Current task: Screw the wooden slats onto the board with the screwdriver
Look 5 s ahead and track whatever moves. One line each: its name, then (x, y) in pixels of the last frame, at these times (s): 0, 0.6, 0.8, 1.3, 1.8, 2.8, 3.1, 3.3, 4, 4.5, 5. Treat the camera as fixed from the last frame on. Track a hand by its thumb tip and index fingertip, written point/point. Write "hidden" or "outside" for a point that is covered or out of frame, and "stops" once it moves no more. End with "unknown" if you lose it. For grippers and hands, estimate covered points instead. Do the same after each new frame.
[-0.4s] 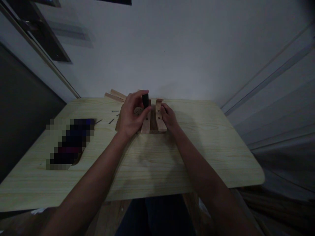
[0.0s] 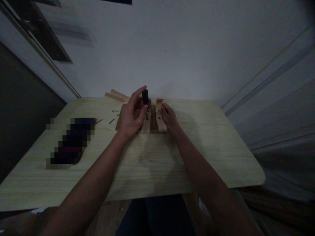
left hand: (149, 109)/(145, 88) (153, 109)/(145, 90) (153, 110)/(144, 88) (151, 111)/(141, 86) (154, 111)/(147, 92) (151, 108)/(139, 85) (151, 109)/(147, 90) (154, 110)/(149, 94) (153, 111)/(149, 93) (150, 109)/(148, 91) (155, 111)/(149, 95)

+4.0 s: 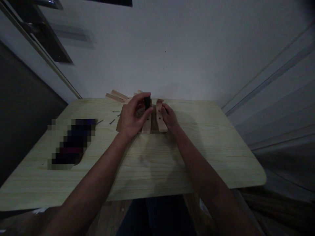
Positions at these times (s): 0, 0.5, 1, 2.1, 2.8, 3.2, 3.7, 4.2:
left hand: (154, 111)/(149, 94) (151, 109)/(148, 92) (155, 112)/(149, 96) (155, 110)/(151, 96) (150, 110)/(144, 90) (156, 112)/(148, 94) (153, 112)/(147, 89) (156, 113)/(152, 95)

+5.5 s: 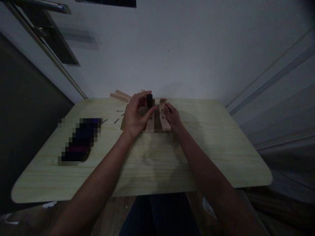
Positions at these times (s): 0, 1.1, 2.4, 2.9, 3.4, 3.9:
left hand: (158, 110)/(151, 93) (158, 110)/(152, 94) (156, 110)/(147, 87) (157, 109)/(151, 93) stops

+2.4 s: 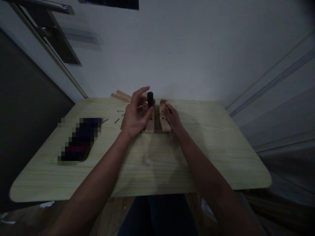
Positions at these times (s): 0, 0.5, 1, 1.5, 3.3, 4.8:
left hand: (156, 110)/(148, 88) (158, 110)/(152, 93) (157, 111)/(155, 92) (157, 110)/(153, 93) (158, 112)/(152, 89) (157, 109)/(150, 93)

